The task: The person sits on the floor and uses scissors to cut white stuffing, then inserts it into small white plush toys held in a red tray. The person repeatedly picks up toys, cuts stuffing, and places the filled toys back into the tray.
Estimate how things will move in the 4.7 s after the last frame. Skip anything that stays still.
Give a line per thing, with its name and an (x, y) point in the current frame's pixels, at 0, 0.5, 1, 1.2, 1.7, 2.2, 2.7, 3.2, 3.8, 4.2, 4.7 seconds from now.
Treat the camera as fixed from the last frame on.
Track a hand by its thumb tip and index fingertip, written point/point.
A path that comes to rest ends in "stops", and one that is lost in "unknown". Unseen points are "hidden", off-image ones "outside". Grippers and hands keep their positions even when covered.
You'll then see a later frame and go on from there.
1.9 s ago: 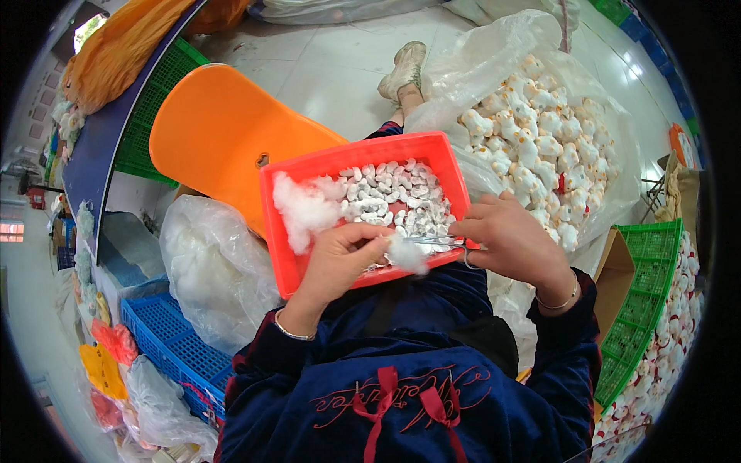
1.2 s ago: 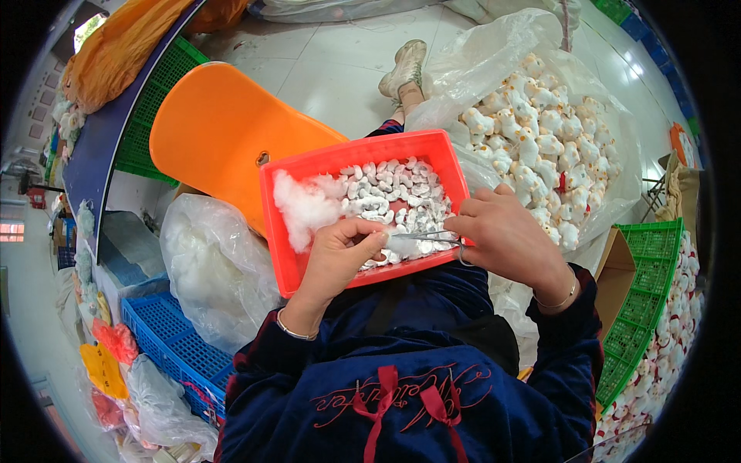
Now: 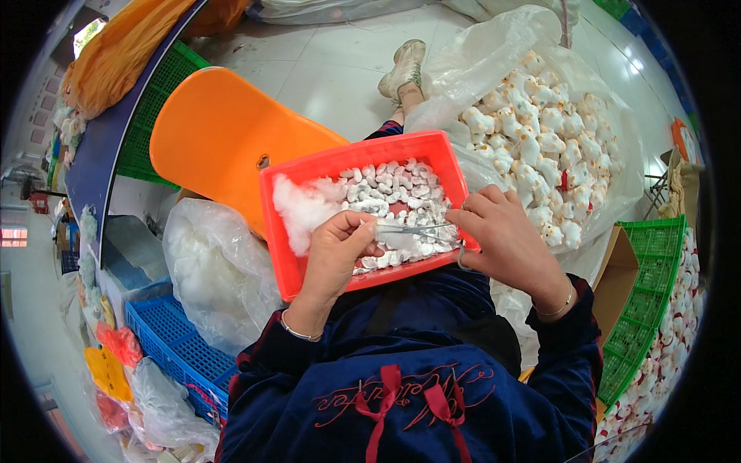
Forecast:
metal scissor-style forceps: (419, 230) (442, 225) (427, 238) (426, 236) (425, 239) (417, 242) (425, 233) (416, 232) (430, 233) (411, 238) (409, 250)
small white plush toy part: (369, 225) (349, 222) (366, 226) (365, 224) (363, 229) (365, 230) (367, 225) (363, 228) (360, 228) (357, 223) (369, 214)
tuft of white stuffing: (394, 236) (374, 225) (381, 229) (383, 230) (378, 233) (378, 234) (380, 228) (376, 232) (375, 235) (369, 233) (375, 225)
left hand: (370, 225)/(375, 222) (354, 219)/(357, 217) (365, 228)/(370, 219) (365, 229)/(371, 220) (371, 230)/(371, 222) (370, 230)/(374, 222) (368, 230)/(373, 217) (368, 232)/(371, 220) (363, 233)/(368, 221) (357, 227)/(365, 214) (366, 222)/(368, 207)
right hand: (464, 252)/(454, 225) (466, 263)/(461, 219) (456, 262)/(446, 238) (461, 260)/(449, 237) (456, 271)/(451, 221) (449, 267)/(440, 239) (461, 258)/(451, 233) (455, 256)/(446, 224) (453, 267)/(449, 225) (435, 279)/(434, 241) (417, 290)/(434, 275)

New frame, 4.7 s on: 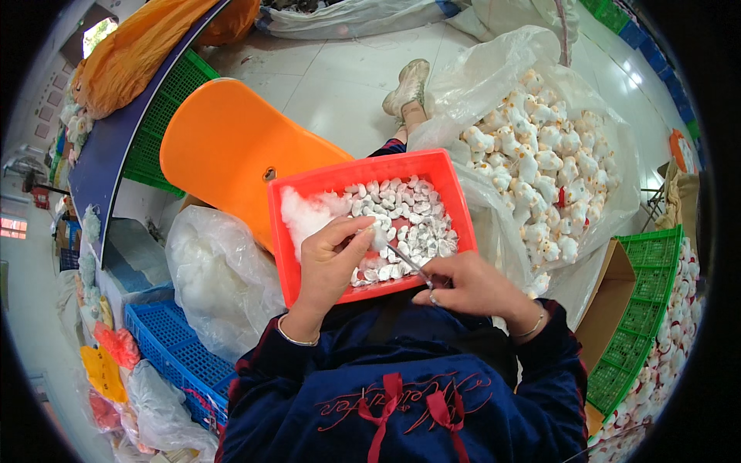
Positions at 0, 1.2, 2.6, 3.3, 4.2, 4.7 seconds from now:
metal scissor-style forceps: (410, 263) (404, 233) (399, 233) (395, 229) (410, 234) (406, 238)
small white plush toy part: (373, 228) (362, 208) (363, 205) (350, 206) (367, 217) (367, 222)
tuft of white stuffing: (379, 238) (369, 209) hidden hidden hidden hidden
left hand: (370, 235)/(372, 221) (360, 218)/(360, 206) (364, 217)/(374, 202) (353, 213)/(362, 199) (367, 223)/(372, 214) (359, 224)/(364, 215)
right hand: (417, 301)/(434, 287) (425, 269)/(429, 242) (413, 270)/(415, 244) (420, 269)/(422, 234) (439, 263)/(435, 234) (437, 270)/(433, 232)

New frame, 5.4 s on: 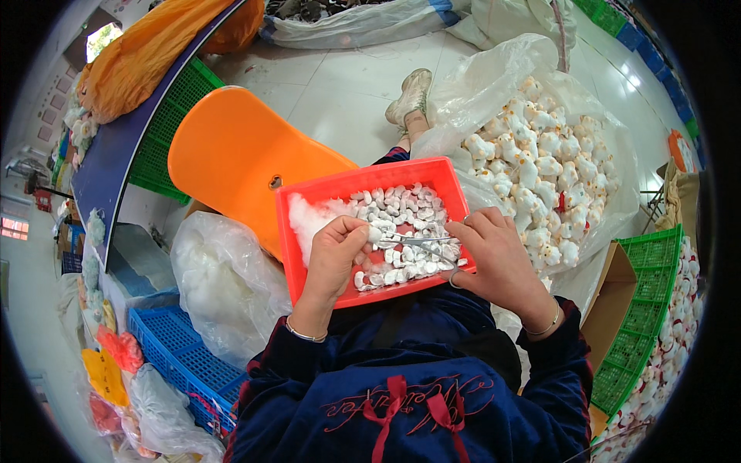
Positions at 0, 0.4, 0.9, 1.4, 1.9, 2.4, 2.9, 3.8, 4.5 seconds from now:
metal scissor-style forceps: (417, 242) (420, 246) (415, 242) (416, 250) (415, 243) (420, 234) (393, 261) (404, 238) (404, 236)
small white plush toy part: (373, 234) (381, 234) (371, 234) (378, 230) (374, 235) (370, 230) (364, 223) (360, 215) (362, 213)
left hand: (366, 228)/(371, 229) (377, 234)/(379, 230) (371, 237)/(374, 226) (373, 234)/(376, 225) (368, 232)/(371, 230) (361, 232)/(365, 228) (360, 229)/(359, 220) (365, 224)/(370, 212) (367, 223)/(373, 209)
right hand: (451, 273)/(448, 233) (454, 272)/(447, 244) (448, 273)/(444, 234) (442, 284)/(438, 258) (452, 269)/(447, 240) (443, 273)/(444, 241) (400, 304)/(413, 290) (425, 275)/(428, 248) (425, 275)/(427, 243)

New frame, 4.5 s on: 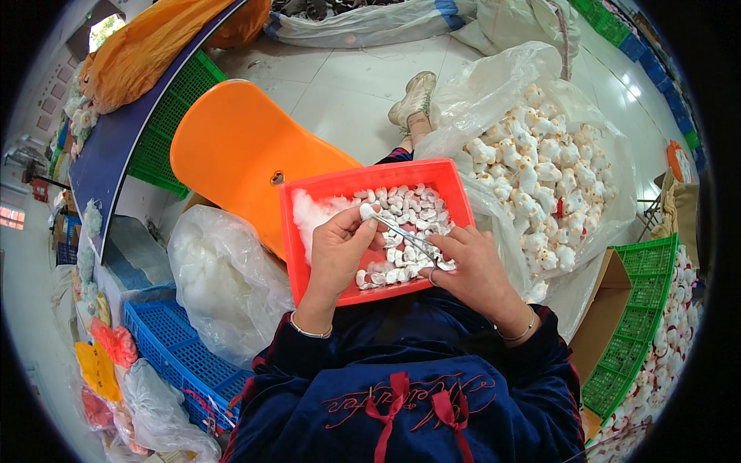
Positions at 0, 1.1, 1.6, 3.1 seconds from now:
metal scissor-style forceps: (408, 236) (420, 241) (424, 248) (433, 234)
small white plush toy part: (367, 212) (381, 226) (388, 237) (370, 235)
left hand: (372, 221)/(378, 208) (373, 225)/(381, 220) (386, 239)/(392, 235) (369, 232)/(367, 230)
right hand: (428, 274)/(430, 243) (453, 270)/(448, 236) (456, 274)/(450, 251) (452, 265)/(452, 242)

